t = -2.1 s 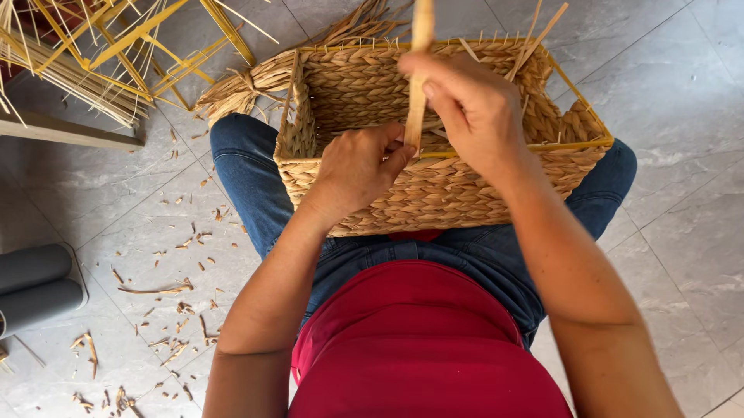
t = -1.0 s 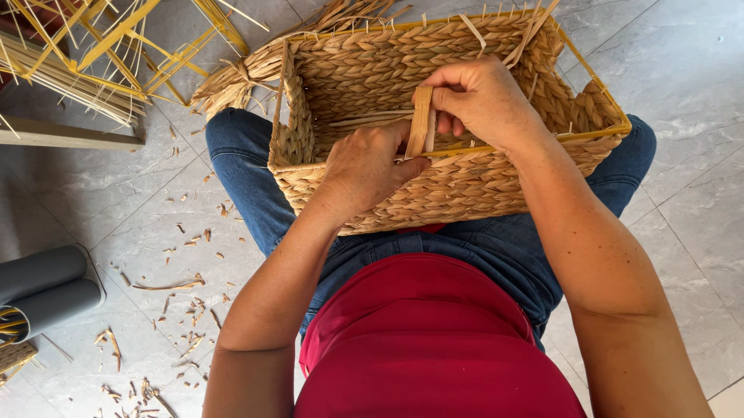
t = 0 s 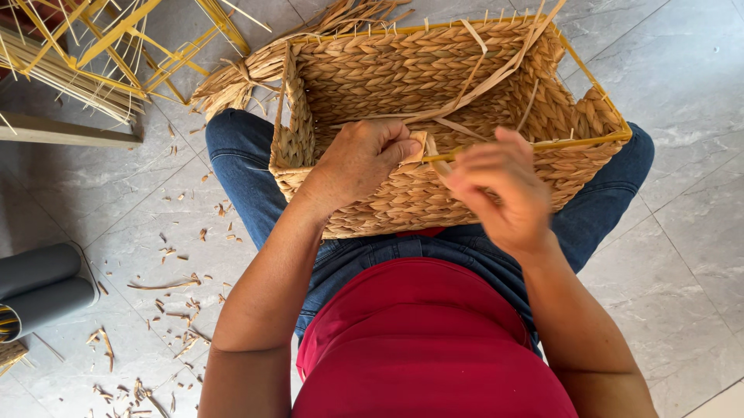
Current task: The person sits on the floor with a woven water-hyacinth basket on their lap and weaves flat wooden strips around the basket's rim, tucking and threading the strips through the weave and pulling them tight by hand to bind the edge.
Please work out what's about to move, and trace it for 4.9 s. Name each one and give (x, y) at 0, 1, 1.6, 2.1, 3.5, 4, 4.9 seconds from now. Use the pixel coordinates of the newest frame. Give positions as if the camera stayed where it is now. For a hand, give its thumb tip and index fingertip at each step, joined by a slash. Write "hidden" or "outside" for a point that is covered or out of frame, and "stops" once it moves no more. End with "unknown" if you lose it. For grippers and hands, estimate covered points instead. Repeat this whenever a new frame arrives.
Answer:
short flat tan strip: (442, 170) (458, 208) (430, 76) (441, 101) (450, 159) (473, 83) (454, 114)
left hand: (418, 145)/(403, 155) (419, 157)/(421, 145) (431, 136)/(415, 137) (430, 156)/(426, 139) (439, 137)/(426, 123) (446, 149)/(435, 143) (438, 155)/(434, 137)
right hand: (449, 182)/(459, 183) (455, 206)/(453, 201) (437, 72)/(418, 62) (444, 87)/(433, 87) (460, 176)/(472, 177) (489, 43)/(497, 39) (452, 104)/(439, 104)

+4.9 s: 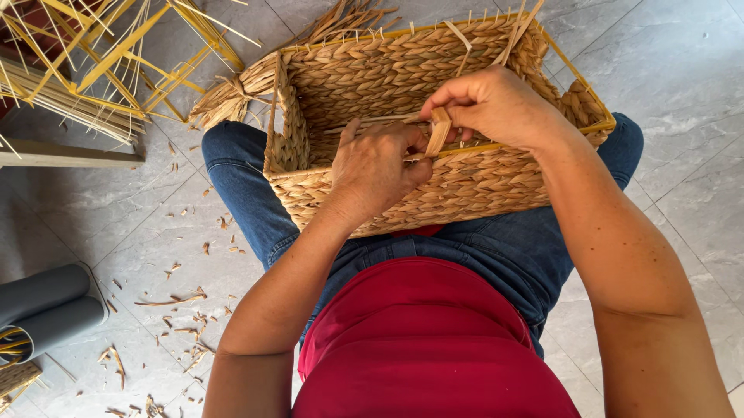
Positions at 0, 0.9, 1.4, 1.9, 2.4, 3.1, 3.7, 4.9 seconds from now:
short flat tan strip: (441, 123) (440, 132) (445, 164) (461, 166) (452, 109) (446, 133) (445, 144) (446, 144)
left hand: (427, 165)/(423, 147) (434, 143)/(421, 146) (433, 143)/(416, 141) (435, 151)/(433, 139) (446, 149)/(432, 146) (451, 165)/(440, 144) (448, 166)/(429, 141) (440, 142)/(434, 149)
right hand: (438, 114)/(426, 114) (466, 128)/(459, 117) (453, 176)/(470, 174) (479, 170)/(478, 165) (455, 77)/(451, 70) (458, 122)/(445, 117) (452, 141)/(445, 132) (476, 140)/(473, 121)

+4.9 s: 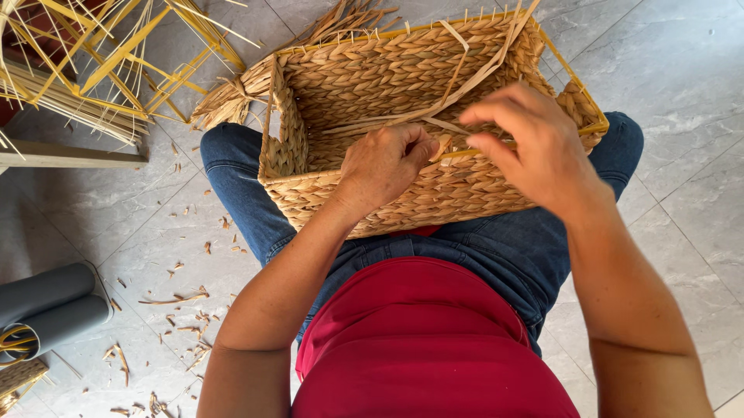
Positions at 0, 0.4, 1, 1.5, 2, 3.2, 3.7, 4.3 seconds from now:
short flat tan strip: (442, 146) (443, 149) (453, 155) (450, 142) (448, 130) (450, 145) (455, 147) (461, 147)
left hand: (435, 144)/(429, 151) (439, 140)/(424, 151) (436, 159)/(434, 146) (447, 163)/(445, 151) (447, 136)/(440, 139) (454, 161)/(437, 148) (445, 139)/(442, 145) (448, 154)/(444, 136)
right hand: (470, 143)/(468, 123) (444, 166)/(450, 161) (482, 166)/(458, 157) (448, 136)/(456, 132) (452, 124)/(444, 111) (461, 143)/(456, 136) (472, 161)/(468, 138) (465, 152)/(473, 150)

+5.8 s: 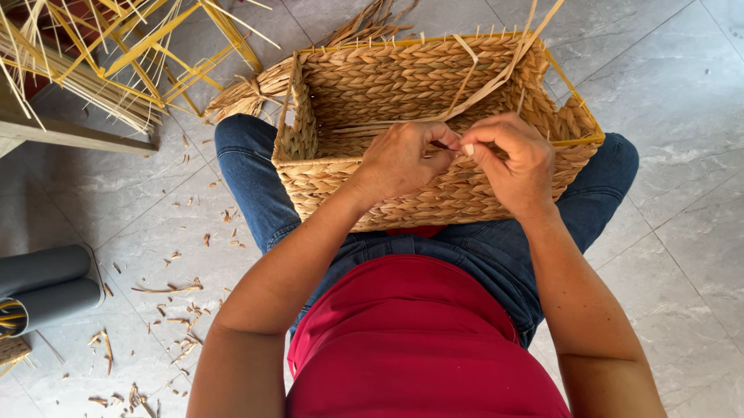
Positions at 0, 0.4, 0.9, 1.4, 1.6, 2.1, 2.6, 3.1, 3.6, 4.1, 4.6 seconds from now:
short flat tan strip: (465, 150) (466, 135) (475, 134) (472, 150) (474, 150) (464, 147) (469, 145) (475, 159) stops
long creased flat tan strip: (475, 60) (475, 60) (475, 60) (475, 60) (475, 60) (488, 44) (517, 213) (512, 248) (518, 257) (586, 212) (584, 275)
left hand: (462, 156)/(459, 148) (465, 139)/(460, 138) (456, 145)/(448, 134) (378, 122)/(378, 110) (443, 116)/(452, 102) (519, 64)/(525, 42) (477, 236)/(515, 218) (465, 250)/(476, 234) (486, 257)/(493, 267) (484, 255)/(494, 262) (491, 289)/(500, 282)
right hand: (465, 142)/(469, 138) (478, 136)/(476, 115) (481, 141)/(493, 140) (478, 136)/(486, 140) (480, 135)/(487, 135) (469, 131)/(477, 131) (477, 133)/(478, 122) (526, 222)/(486, 211) (552, 281)/(534, 266) (711, 227)/(692, 180) outside

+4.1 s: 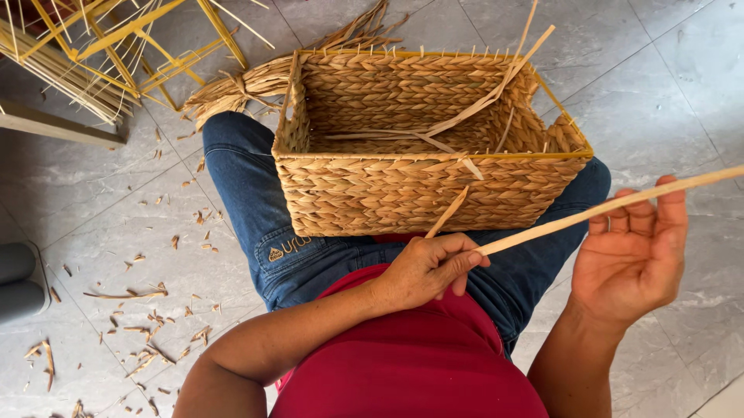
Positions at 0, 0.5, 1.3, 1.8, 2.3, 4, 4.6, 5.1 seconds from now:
long creased flat tan strip: (570, 221) (568, 279) (613, 238) (610, 225) (603, 209) outside (614, 1) (537, 38)
left hand: (475, 259)/(483, 266) (482, 292)/(488, 286) (461, 158)/(462, 148) (446, 165)/(458, 157) (459, 161)/(455, 157) (468, 150)/(454, 151) stops
right hand: (676, 237)/(659, 195) outside (566, 211)/(549, 197) (511, 182)/(508, 187) (467, 187)/(475, 174) unknown

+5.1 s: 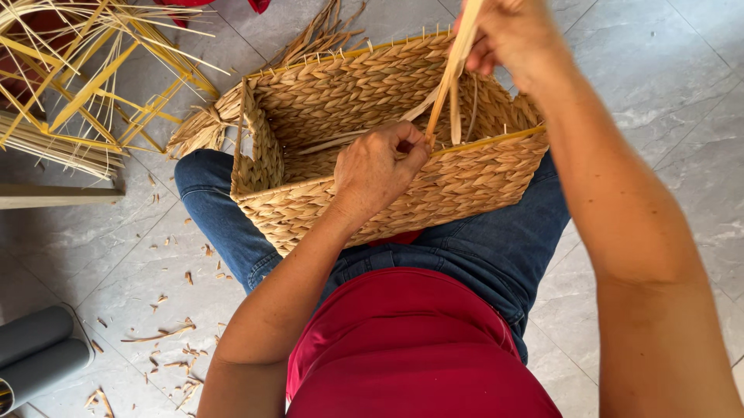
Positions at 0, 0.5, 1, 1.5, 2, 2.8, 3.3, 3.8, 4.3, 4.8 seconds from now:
long creased flat tan strip: (471, 17) (498, 23) (481, 17) (494, 13) (548, 41) (544, 107) (523, 108) (516, 115) (523, 121) (531, 132)
right hand: outside/(448, 15) outside (449, 31)/(437, 48) (464, 28)/(450, 38) (441, 56)/(435, 69) (409, 115)/(408, 99) (418, 120)/(411, 101) (411, 144)/(388, 125) (414, 149)/(394, 136) (421, 152)/(411, 151)

